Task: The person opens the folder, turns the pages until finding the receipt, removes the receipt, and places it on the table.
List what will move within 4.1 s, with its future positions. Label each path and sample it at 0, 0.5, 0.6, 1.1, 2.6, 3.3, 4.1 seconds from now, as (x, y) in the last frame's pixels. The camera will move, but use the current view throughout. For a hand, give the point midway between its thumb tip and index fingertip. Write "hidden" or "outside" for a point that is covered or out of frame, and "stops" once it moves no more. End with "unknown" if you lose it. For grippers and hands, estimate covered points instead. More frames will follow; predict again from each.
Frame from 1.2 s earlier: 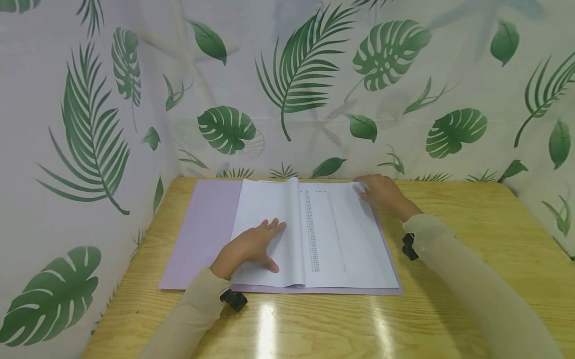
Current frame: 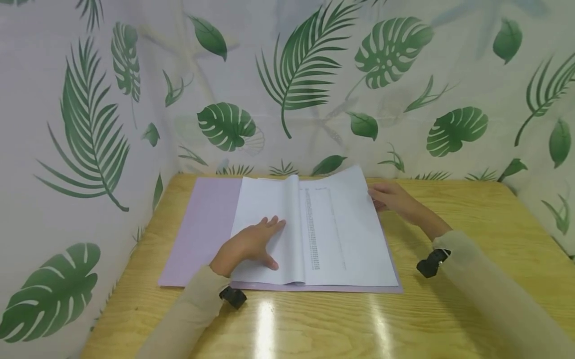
white printed page: (345, 229) (343, 227) (341, 228) (333, 229) (305, 219) (302, 221) (292, 225)
right hand: (367, 190) (370, 212) (367, 217) (352, 223) (330, 226) (339, 213) (372, 195)

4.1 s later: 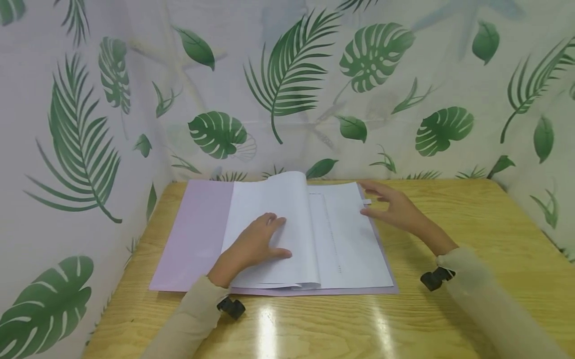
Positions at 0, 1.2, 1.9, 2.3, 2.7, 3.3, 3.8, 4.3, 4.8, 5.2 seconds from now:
white printed page: (286, 229) (271, 234) stops
white printed page: (347, 235) (342, 235) (342, 235) (341, 235) (341, 234) (341, 230) (338, 230) (327, 228) (321, 225) (312, 226)
left hand: (297, 232) (290, 233) (288, 235) stops
right hand: (364, 196) (358, 202) (358, 204) (355, 206) (357, 198) (365, 204) (357, 212) (342, 215) (335, 220) (329, 226)

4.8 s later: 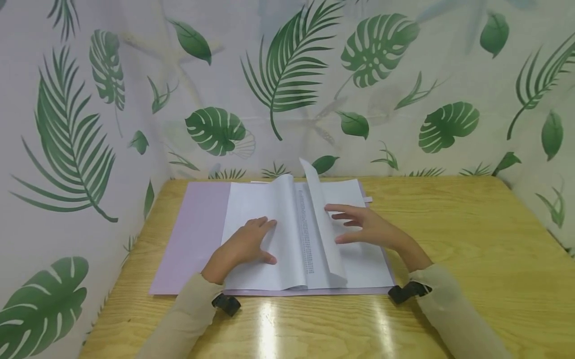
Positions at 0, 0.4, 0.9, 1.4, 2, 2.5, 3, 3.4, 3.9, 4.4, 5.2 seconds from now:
white printed page: (322, 224) (312, 225) (304, 230) (304, 229) (293, 231) (283, 230) (273, 232) stops
white printed page: (358, 237) (358, 237) (358, 237) (358, 237) (358, 237) (358, 237) (358, 237) (358, 237) (358, 237) (343, 243) (338, 241)
left hand: (286, 235) (286, 235) (284, 233) (288, 224) (306, 231) (296, 232) (287, 233) (282, 237) (277, 238) unknown
right hand: (336, 219) (329, 225) (323, 230) (322, 230) (317, 228) (322, 223) (339, 207) (355, 195) (374, 188) (366, 195) (360, 203)

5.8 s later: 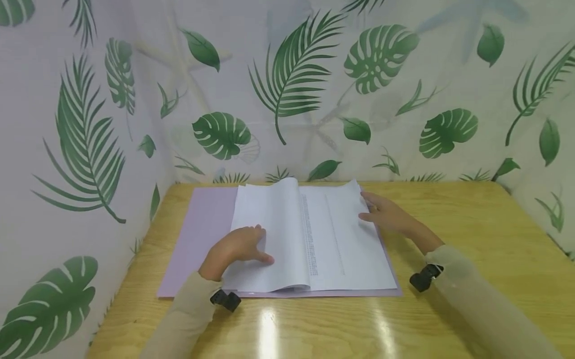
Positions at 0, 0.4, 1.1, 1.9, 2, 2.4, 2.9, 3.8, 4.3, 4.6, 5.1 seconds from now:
white printed page: (345, 236) (345, 234) (346, 233) (345, 235) (345, 235) (345, 235) (345, 236) (344, 233) (339, 232) (324, 235) (311, 222)
right hand: (362, 201) (371, 198) (369, 204) (366, 203) (365, 199) (363, 195) (361, 195) (368, 199) (357, 212) (338, 213) (327, 214)

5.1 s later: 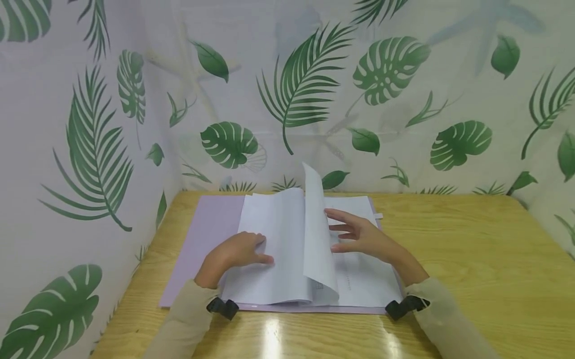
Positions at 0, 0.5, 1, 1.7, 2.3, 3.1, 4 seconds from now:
white printed page: (317, 233) (308, 235) (300, 240) (288, 244) (281, 245) (276, 248) (276, 248)
left hand: (279, 243) (283, 220) (307, 234) (298, 239) (290, 238) (282, 244) (282, 243)
right hand: (333, 225) (329, 228) (325, 231) (325, 231) (358, 203) (378, 204) (370, 210)

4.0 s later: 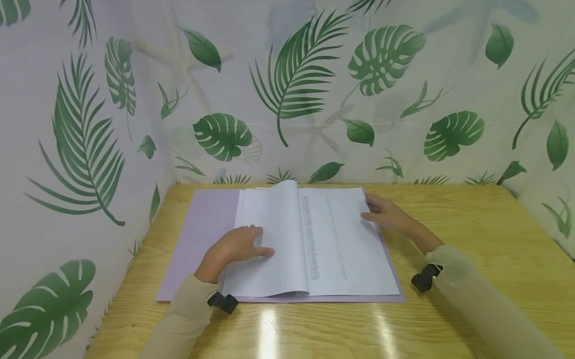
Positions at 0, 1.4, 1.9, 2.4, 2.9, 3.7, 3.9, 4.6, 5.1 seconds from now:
white printed page: (347, 240) (346, 237) (347, 234) (345, 234) (339, 232) (317, 230) (312, 234) (311, 232) (303, 237)
right hand: (365, 202) (366, 197) (369, 201) (364, 209) (354, 217) (332, 224) (330, 225) (329, 227) (324, 228)

